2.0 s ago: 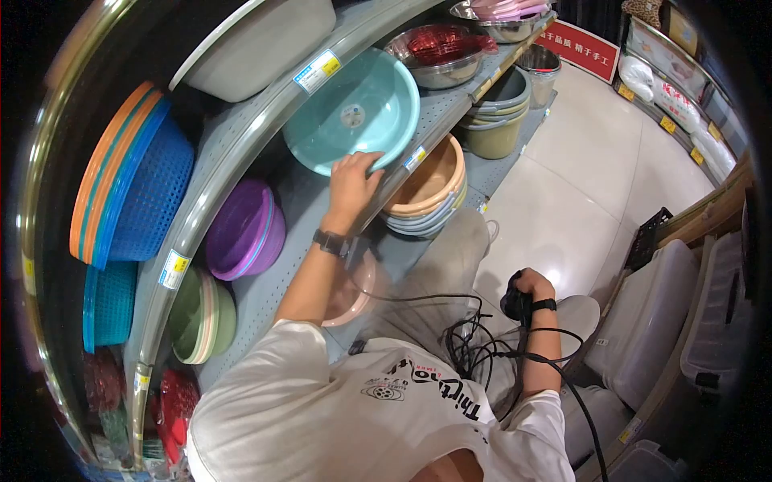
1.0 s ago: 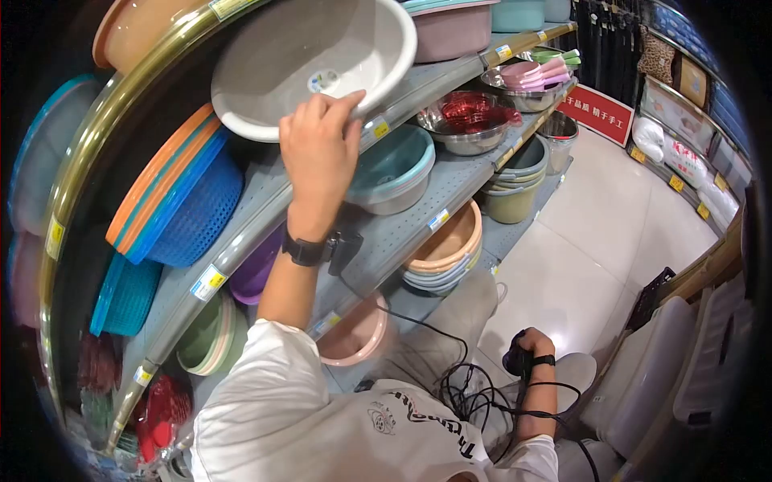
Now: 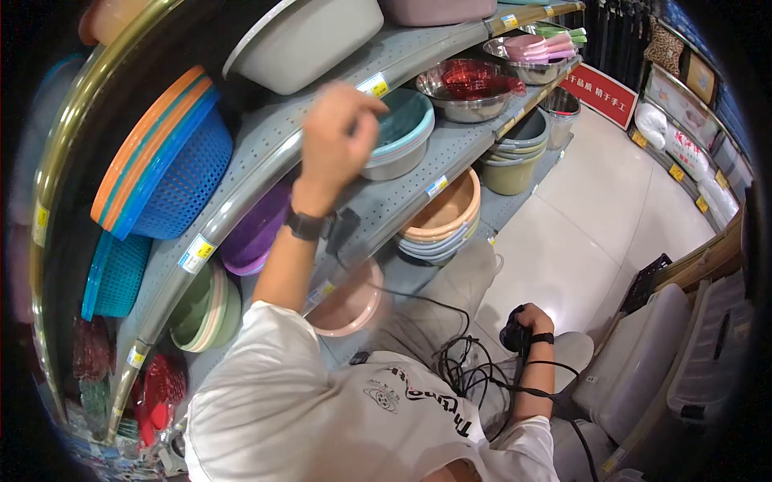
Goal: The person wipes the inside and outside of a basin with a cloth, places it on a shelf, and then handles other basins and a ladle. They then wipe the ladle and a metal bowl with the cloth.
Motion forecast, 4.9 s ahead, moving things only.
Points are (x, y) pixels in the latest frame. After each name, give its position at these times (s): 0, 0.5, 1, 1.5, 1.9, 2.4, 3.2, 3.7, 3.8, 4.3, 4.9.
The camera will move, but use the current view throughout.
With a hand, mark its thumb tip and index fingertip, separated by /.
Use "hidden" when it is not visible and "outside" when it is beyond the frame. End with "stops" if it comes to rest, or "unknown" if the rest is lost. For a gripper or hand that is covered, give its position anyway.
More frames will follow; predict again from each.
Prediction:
light blue plastic basin: (398, 123) (379, 132) (381, 135) (398, 125) (421, 124) (477, 230) (486, 256) (492, 255) stops
left hand: (372, 119)/(375, 97) (389, 170)/(393, 156) (385, 177)/(390, 161) (382, 127)/(378, 115) (423, 170)/(436, 146) (464, 277)/(481, 275) (436, 291)/(452, 290) (449, 295)/(466, 297) (451, 296)/(470, 297) (456, 297)/(476, 296) (463, 303)/(477, 303)
right hand: (518, 318)/(521, 316) (518, 319)/(521, 317) (515, 317)/(519, 314) (515, 319)/(519, 316) (514, 318)/(517, 314) (511, 305)/(513, 295) (565, 280)/(565, 276) (579, 278)/(566, 269) (573, 277)/(564, 271) (570, 276)/(563, 268) (552, 278)/(550, 278)

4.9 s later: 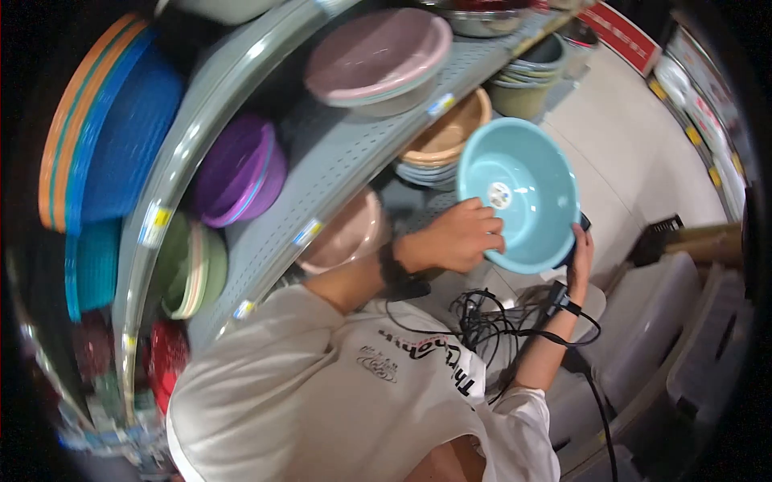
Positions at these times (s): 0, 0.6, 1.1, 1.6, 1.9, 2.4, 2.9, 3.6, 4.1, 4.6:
light blue plastic basin: (517, 195) (515, 195) (498, 187) (500, 188) (500, 186) (504, 183) (493, 169) (530, 184) (528, 180) (547, 210)
left hand: (479, 251)/(496, 252) (477, 258)/(488, 260) (466, 264)/(472, 262) (465, 263)/(467, 261) (462, 260)/(464, 256) (467, 256)/(464, 249) (478, 234)/(480, 229) (504, 242)/(507, 234) (511, 229)/(511, 219) (504, 256)/(516, 247)
right hand: (575, 224)/(571, 222) (574, 218)/(561, 216) (560, 205)/(546, 204) (567, 206)/(552, 203) (565, 206)/(549, 203) (575, 218)/(563, 207) (549, 214)/(534, 211) (573, 216)/(562, 206) (548, 222)/(531, 219) unknown

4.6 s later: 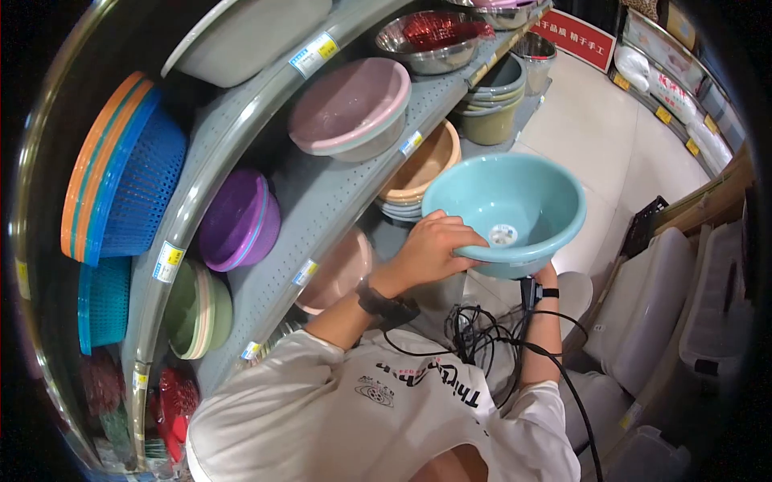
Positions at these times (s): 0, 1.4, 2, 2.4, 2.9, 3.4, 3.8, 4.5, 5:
light blue plastic basin: (504, 213) (504, 228) (492, 227) (482, 225) (481, 226) (466, 229) (434, 215) (425, 116) (401, 81)
left hand: (474, 261)/(482, 251) (469, 274)/(484, 264) (463, 265)/(480, 253) (459, 259)/(473, 248) (454, 272)/(464, 261) (434, 271)/(444, 264) (404, 262)/(416, 244) (386, 191)/(399, 175) (368, 166)/(382, 146)

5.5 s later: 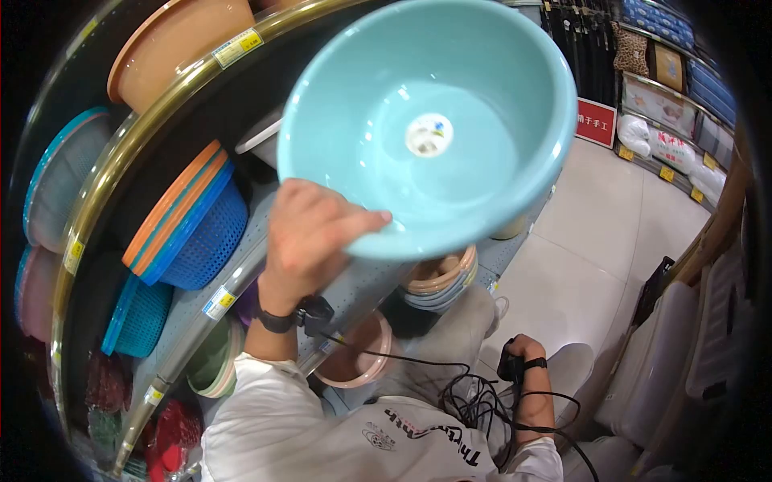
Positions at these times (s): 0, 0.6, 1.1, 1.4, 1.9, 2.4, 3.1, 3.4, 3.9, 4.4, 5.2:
light blue plastic basin: (427, 129) (340, 85) (459, 230) (430, 222) (396, 203) (400, 207) (391, 202) (396, 201) (435, 197) (345, 70) (338, 86)
left hand: (358, 231)/(382, 214) (308, 150)/(326, 120) (388, 285)/(401, 276) (383, 278)/(398, 267) (361, 261)/(374, 249) (360, 264)/(376, 249) (360, 253)/(373, 237) (363, 258)/(370, 243) (361, 293)/(358, 284) (263, 187)/(269, 168) (271, 136)/(259, 109)

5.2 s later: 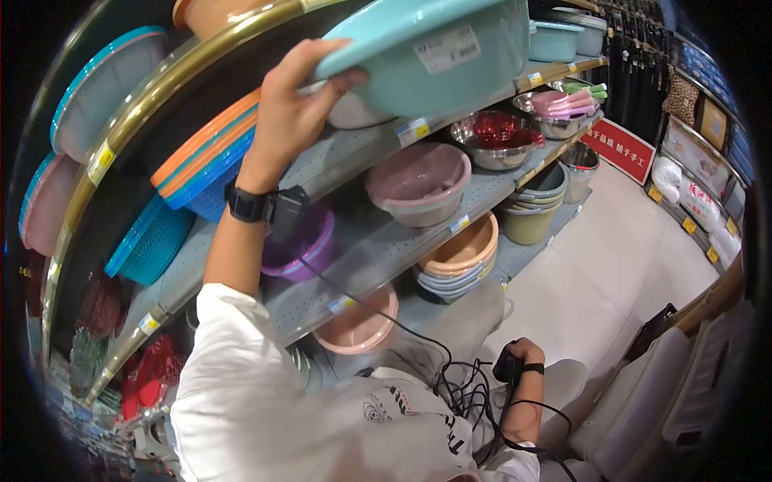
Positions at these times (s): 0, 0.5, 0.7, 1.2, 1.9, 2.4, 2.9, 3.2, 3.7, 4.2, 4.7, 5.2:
light blue plastic basin: (434, 51) (415, 55) (436, 46) (419, 56) (437, 213) (461, 294) (469, 295) (466, 294) (445, 299) (472, 300) stops
left hand: (357, 78)/(353, 49) (334, 36)/(330, 29) (368, 46)/(357, 32) (355, 63)/(346, 50) (384, 248)/(389, 237) (406, 320)/(416, 311) (415, 326)/(425, 322) (425, 313)/(435, 294) (448, 345)/(443, 339) (448, 362)/(449, 355) (455, 364)/(454, 361) (454, 366)/(454, 362)
right hand: (508, 351)/(513, 352) (507, 349)/(511, 351) (508, 353)/(513, 355) (505, 351)/(511, 353) (520, 328)/(525, 324) (533, 315)/(523, 314) (532, 318)/(515, 324) (540, 313)/(525, 320) (533, 317)/(514, 332) (536, 319)/(522, 323) (532, 322)/(520, 328) (530, 323)/(518, 328)

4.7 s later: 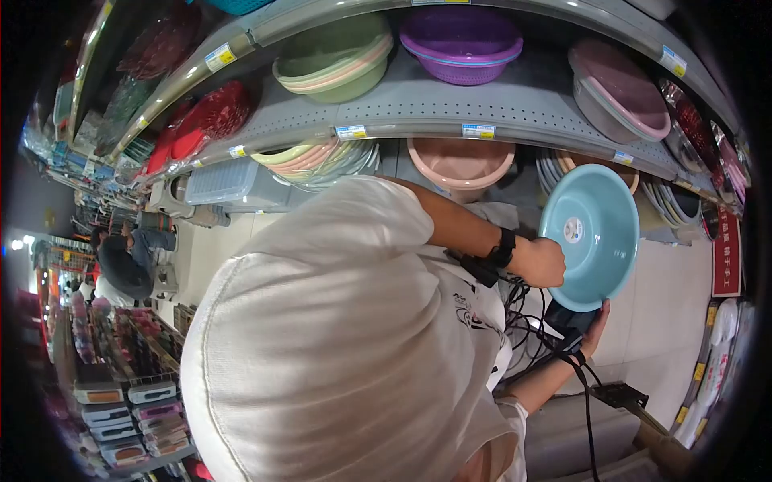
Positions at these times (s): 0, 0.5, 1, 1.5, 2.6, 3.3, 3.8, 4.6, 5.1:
large gray plastic basin: (651, 6) (651, 6) (651, 6) (651, 6) (651, 6) (651, 6) outside outside outside
left hand: (540, 278)/(542, 274) (536, 277)/(538, 274) (537, 277)/(538, 274) (536, 274)/(537, 272) (623, 238)/(632, 236) (666, 52)/(668, 29) unknown

